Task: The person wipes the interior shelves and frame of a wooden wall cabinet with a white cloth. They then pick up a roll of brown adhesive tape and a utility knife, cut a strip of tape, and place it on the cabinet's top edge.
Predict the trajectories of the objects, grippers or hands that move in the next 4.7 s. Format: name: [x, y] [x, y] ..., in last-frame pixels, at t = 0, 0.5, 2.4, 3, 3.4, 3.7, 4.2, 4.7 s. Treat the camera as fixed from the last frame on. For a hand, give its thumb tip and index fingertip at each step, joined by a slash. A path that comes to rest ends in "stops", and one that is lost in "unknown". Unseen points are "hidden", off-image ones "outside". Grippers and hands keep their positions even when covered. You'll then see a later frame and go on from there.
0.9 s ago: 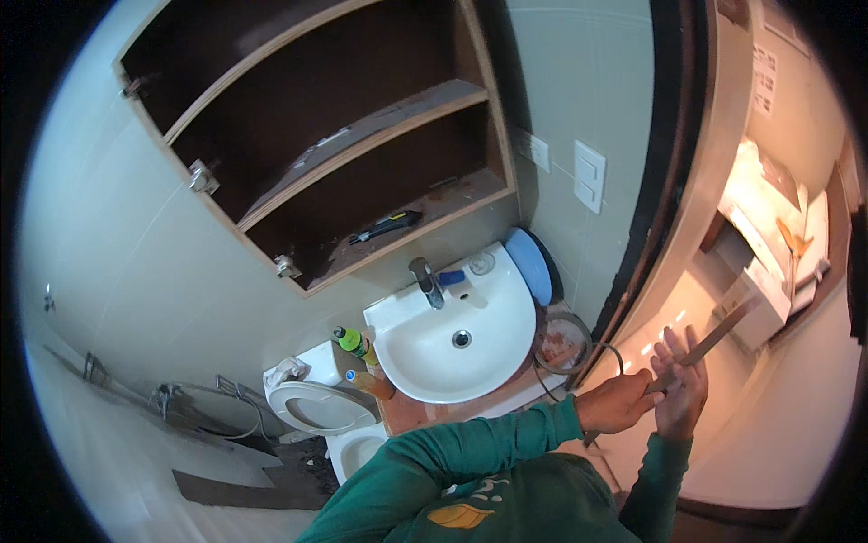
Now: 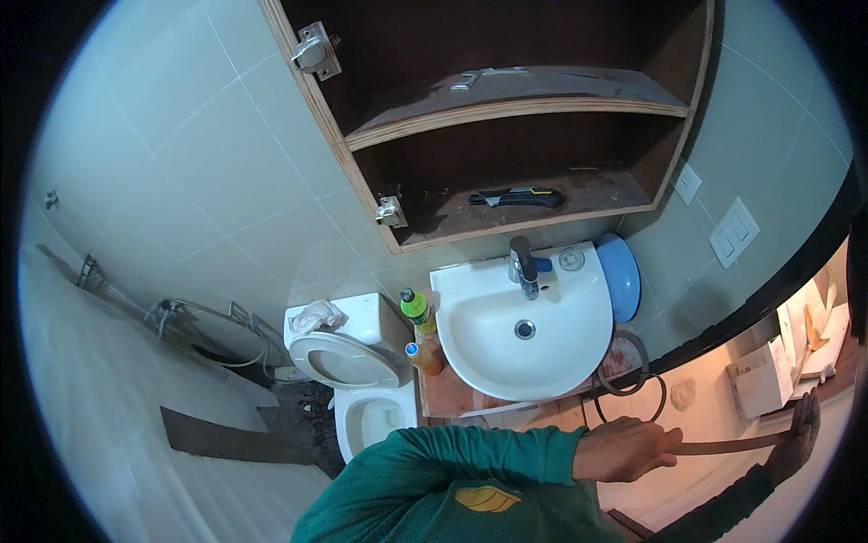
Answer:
short brown edge-banding strip: [719, 447] [579, 390] [700, 411] [678, 446] [683, 429] [718, 406] [661, 434] [696, 399]
left hand: [670, 465]/[660, 452] [643, 449]/[655, 426] [641, 440]/[640, 421] [602, 424]/[608, 410] [643, 412]/[643, 384] [609, 446]/[615, 431] [583, 436]/[587, 428] [593, 420]/[579, 414]

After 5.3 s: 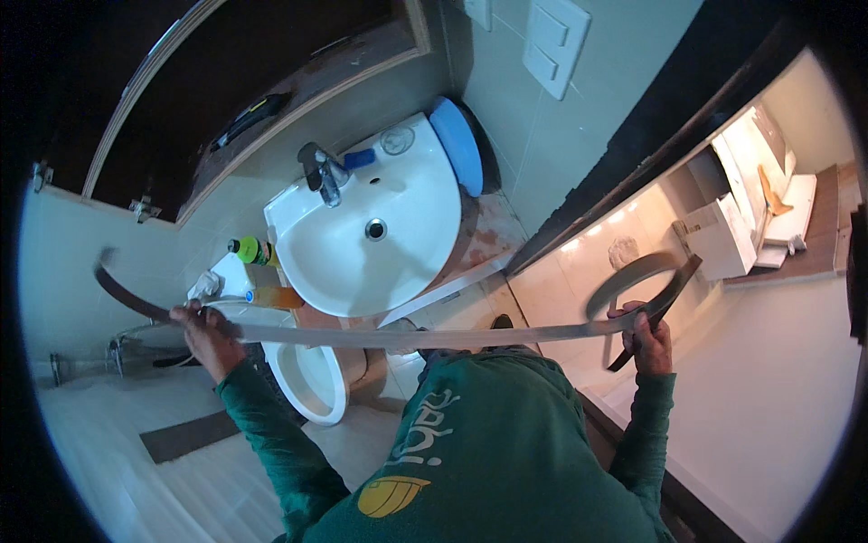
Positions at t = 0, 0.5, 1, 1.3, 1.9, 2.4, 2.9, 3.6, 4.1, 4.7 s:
short brown edge-banding strip: [665, 301] [606, 343] [549, 316] [544, 270] [559, 271] [366, 254] [274, 292] [193, 270] [166, 283] [194, 330]
roll of brown edge-banding tape: [632, 292] [567, 309] [480, 299] [464, 264] [412, 247] [248, 353] [342, 277] [317, 303] [295, 325] [320, 322]
left hand: [174, 307]/[197, 304] [115, 344]/[129, 341] [64, 403]/[68, 390] [96, 368]/[113, 361] [146, 358]/[158, 339] [187, 328]/[212, 308] [259, 332]/[262, 298] [170, 306]/[170, 278] [146, 313]/[163, 286] [145, 321]/[150, 288]
right hand: [637, 316]/[630, 307] [593, 334]/[590, 337] [531, 320]/[530, 327] [524, 278]/[529, 282] [539, 264]/[541, 274] [333, 294]/[327, 277] [236, 307]/[225, 301] [226, 313]/[222, 291] [202, 348]/[201, 324] [199, 328]/[225, 325]

